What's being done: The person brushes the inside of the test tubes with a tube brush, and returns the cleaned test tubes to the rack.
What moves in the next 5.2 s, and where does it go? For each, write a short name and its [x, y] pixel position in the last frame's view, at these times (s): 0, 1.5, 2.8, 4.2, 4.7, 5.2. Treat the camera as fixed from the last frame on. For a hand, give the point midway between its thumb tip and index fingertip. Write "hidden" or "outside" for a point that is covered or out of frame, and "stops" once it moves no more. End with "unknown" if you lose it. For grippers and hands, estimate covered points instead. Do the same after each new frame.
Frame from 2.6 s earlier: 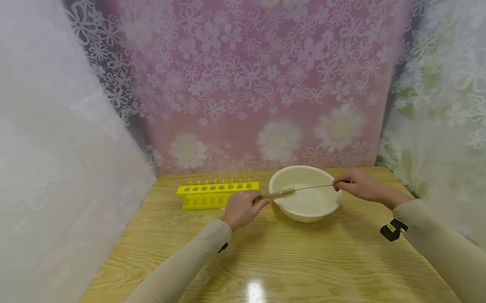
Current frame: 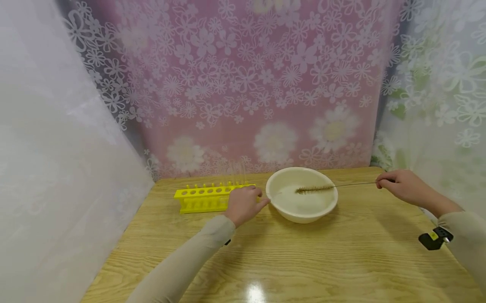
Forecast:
wire-handled tube brush: [338, 186] [340, 192] [340, 194] [326, 192] stops
clear glass test tube: [251, 198] [258, 191] [257, 189] [215, 177] [179, 173] [171, 173]
left hand: [271, 200] [271, 190] [272, 192] [228, 172] [192, 166] [185, 165]
right hand: [379, 181] [380, 181] [378, 183] [362, 181] stops

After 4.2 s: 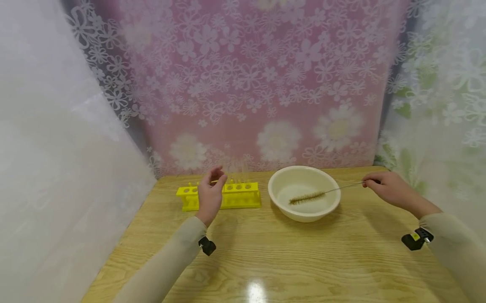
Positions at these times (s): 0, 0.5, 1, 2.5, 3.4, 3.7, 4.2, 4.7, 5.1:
clear glass test tube: [218, 176] [182, 171] [174, 171] [178, 184] stops
left hand: [231, 170] [195, 165] [187, 164] [188, 181] [231, 180] [236, 177] [237, 178] [237, 179] [233, 170]
right hand: [366, 181] [364, 180] [365, 181] [358, 183] [359, 190] [359, 190] [360, 187] [362, 183] [364, 182]

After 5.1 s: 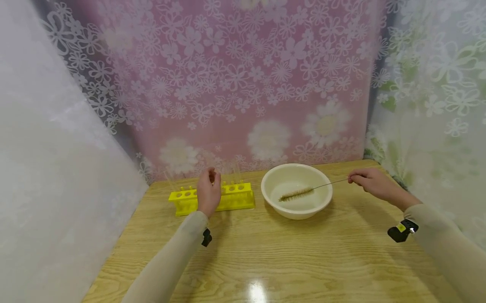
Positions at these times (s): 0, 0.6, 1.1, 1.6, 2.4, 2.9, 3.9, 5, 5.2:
wire-handled tube brush: [317, 188] [317, 186] [317, 184] [320, 178] [319, 177] [320, 177] [285, 191] [272, 194] [271, 196]
clear glass test tube: [213, 175] [207, 168] [227, 177] [242, 191] [252, 196] [255, 197] [259, 198] [263, 196] [263, 196]
left hand: [224, 171] [219, 162] [241, 177] [256, 191] [269, 195] [273, 195] [282, 197] stops
right hand: [353, 177] [353, 175] [353, 173] [358, 169] [358, 169] [356, 170] [323, 184] [309, 190] [308, 191]

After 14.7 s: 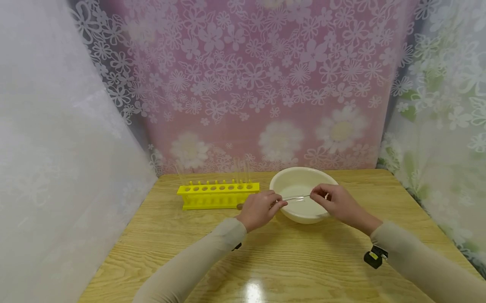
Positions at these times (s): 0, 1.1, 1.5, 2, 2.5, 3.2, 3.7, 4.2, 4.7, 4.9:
wire-handled tube brush: [276, 201] [277, 201] [276, 202] [276, 203] [278, 205] [276, 203] [275, 203] [277, 202] [296, 199] [305, 197]
right hand: [315, 198] [320, 201] [315, 202] [318, 205] [321, 206] [320, 201] [314, 205] [317, 206] [334, 199] [343, 196]

